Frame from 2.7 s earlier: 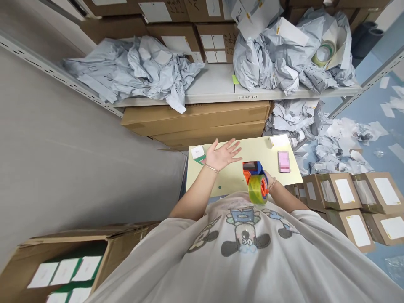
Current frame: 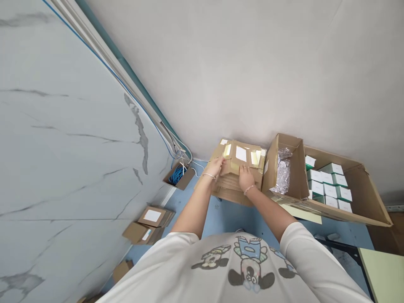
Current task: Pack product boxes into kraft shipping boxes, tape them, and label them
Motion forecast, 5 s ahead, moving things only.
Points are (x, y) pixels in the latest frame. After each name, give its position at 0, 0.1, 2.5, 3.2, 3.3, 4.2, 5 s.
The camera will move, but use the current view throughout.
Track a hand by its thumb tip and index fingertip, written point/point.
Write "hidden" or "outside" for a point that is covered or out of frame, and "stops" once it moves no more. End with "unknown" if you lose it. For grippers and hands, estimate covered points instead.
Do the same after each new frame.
small kraft shipping box: (241, 157) (237, 150) outside outside outside outside outside
left hand: (224, 157)/(224, 161) (206, 148)/(210, 150) outside outside outside outside outside
right hand: (242, 174)/(240, 165) (244, 165)/(242, 156) outside outside outside outside outside

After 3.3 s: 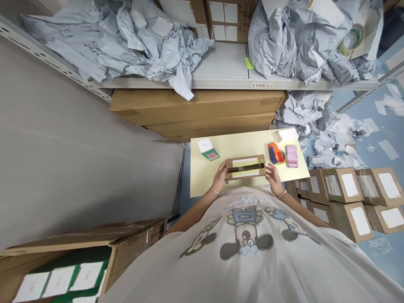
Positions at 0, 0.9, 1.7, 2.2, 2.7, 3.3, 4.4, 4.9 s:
orange and blue tape dispenser: (276, 153) (276, 153) (274, 151) (278, 149) (252, 164) (257, 168) (270, 166) (283, 161)
left hand: (228, 167)/(227, 161) (232, 169)/(227, 162) (233, 166)/(231, 160) (231, 166)/(231, 160) (234, 165)/(233, 160) (242, 163)/(243, 168) (231, 167)/(229, 169) (227, 166)/(224, 170)
right hand: (266, 175)/(265, 168) (266, 166)/(265, 161) (272, 158)/(276, 157) (283, 153)/(278, 154) (254, 159)/(262, 165) (258, 162)/(270, 165) (274, 167)/(286, 165) (284, 160)/(296, 161)

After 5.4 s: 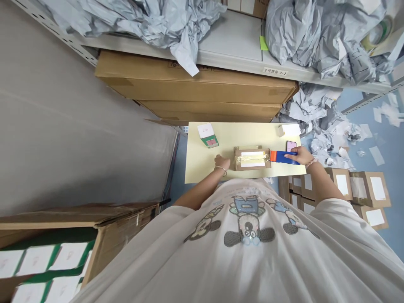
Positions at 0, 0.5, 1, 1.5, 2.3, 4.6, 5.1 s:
orange and blue tape dispenser: (283, 157) (291, 157) (273, 158) (271, 156) (270, 143) stops
small kraft shipping box: (252, 158) (255, 158) (253, 158) (253, 156) (255, 158) (245, 160) (233, 170)
left hand: (232, 155)/(226, 149) (252, 170)/(252, 151) (250, 169)/(249, 151) (250, 169)/(249, 151) (249, 169)/(253, 157) (232, 164)/(217, 158) (212, 185)/(197, 178)
right hand: (282, 156)/(296, 158) (295, 155)/(305, 158) (275, 155)/(280, 156) (271, 148)/(272, 151) (275, 149)/(276, 145) (259, 155)/(256, 153) (250, 159)/(248, 156)

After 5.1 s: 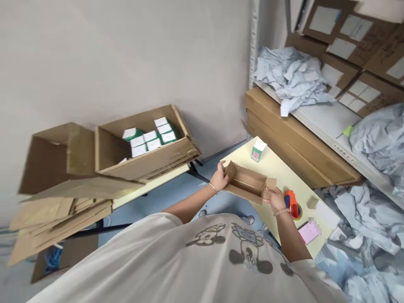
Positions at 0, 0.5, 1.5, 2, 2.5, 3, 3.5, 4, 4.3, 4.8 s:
small kraft shipping box: (247, 183) (152, 208) (64, 240) (67, 237) (97, 220) (199, 221) (252, 205) (256, 184) (257, 178) (258, 182)
green and white product box: (258, 151) (258, 151) (258, 151) (258, 151) (258, 151) (258, 151) (258, 151) (258, 151) (258, 151) (266, 144)
piece of clear bubble wrap: hidden hidden hidden outside (94, 216) (206, 210) (248, 201) (252, 182) (254, 183) (258, 185)
left hand: (228, 175)/(228, 163) (137, 206)/(141, 203) (56, 248)/(62, 253) (55, 243)/(61, 247) (99, 204)/(100, 212) (205, 194)/(199, 198) (247, 184)/(242, 186) (255, 168)/(253, 168) (252, 166)/(255, 167) (243, 184)/(256, 175)

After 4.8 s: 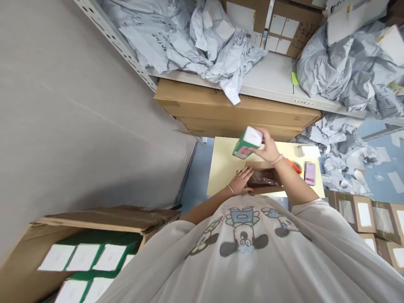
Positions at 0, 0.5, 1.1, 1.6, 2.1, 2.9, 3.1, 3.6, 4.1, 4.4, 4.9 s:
orange and blue tape dispenser: (294, 167) (294, 167) (294, 167) (294, 167) (294, 167) (290, 165) (294, 162) (270, 168) (270, 169) (272, 167) (275, 166)
green and white product box: (247, 143) (259, 178) (259, 178) (262, 177) (263, 177) hidden hidden hidden hidden hidden hidden
left hand: (253, 190)/(255, 172) (252, 190)/(251, 167) (252, 190)/(251, 167) (247, 180)/(242, 170) (248, 177)/(248, 168) (250, 187)/(253, 175) (251, 183)/(254, 171) (250, 159)/(252, 163) (258, 165)/(257, 167) (257, 163)/(256, 165) (258, 162)/(255, 165)
right hand: (249, 149)/(255, 129) (265, 186)/(255, 177) (270, 181)/(265, 177) (279, 177)/(282, 170) (277, 186)/(282, 170) (289, 170)/(291, 167) (298, 165)/(297, 167) (273, 160)/(280, 170) (273, 162)/(281, 170) (274, 162)/(283, 169) (277, 165)/(286, 169)

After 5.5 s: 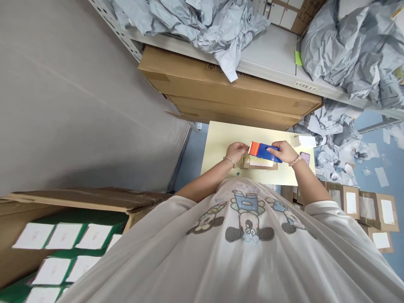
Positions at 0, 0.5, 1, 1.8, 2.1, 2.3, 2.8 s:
orange and blue tape dispenser: (264, 151) (248, 155) (247, 154) (281, 154) (305, 159) (287, 158) (296, 156)
left hand: (249, 148)/(247, 148) (242, 159)/(241, 158) (247, 172)/(248, 150) (245, 168)/(247, 150) (246, 168)/(247, 147) (246, 169)/(245, 147) (250, 171)/(245, 146)
right hand: (264, 149)/(275, 154) (241, 153)/(255, 153) (242, 152)/(254, 151) (279, 154)/(287, 158) (301, 158)/(309, 160) (285, 158)/(291, 157) (277, 160)/(276, 158)

